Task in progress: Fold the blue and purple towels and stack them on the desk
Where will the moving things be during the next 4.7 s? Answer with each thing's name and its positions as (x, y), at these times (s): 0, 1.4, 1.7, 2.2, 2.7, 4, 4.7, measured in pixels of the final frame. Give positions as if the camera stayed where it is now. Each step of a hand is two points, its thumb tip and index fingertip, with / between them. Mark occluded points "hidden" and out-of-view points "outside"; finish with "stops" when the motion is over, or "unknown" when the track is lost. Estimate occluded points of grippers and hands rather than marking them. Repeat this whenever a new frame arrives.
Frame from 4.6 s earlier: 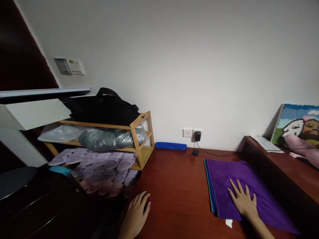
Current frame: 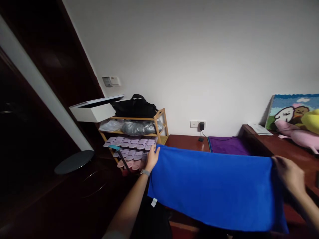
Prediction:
blue towel: (215, 187) (201, 178) (191, 175) (175, 176) (172, 174) (190, 172) (192, 179)
left hand: (159, 148)/(157, 148) (283, 211)/(282, 209) (210, 181)/(205, 182) unknown
right hand: (273, 161)/(271, 159) (245, 162)/(246, 163) (219, 145)/(216, 147) (166, 157)/(163, 155) (169, 151)/(168, 150) (193, 179)/(197, 171) (202, 166)/(205, 160)

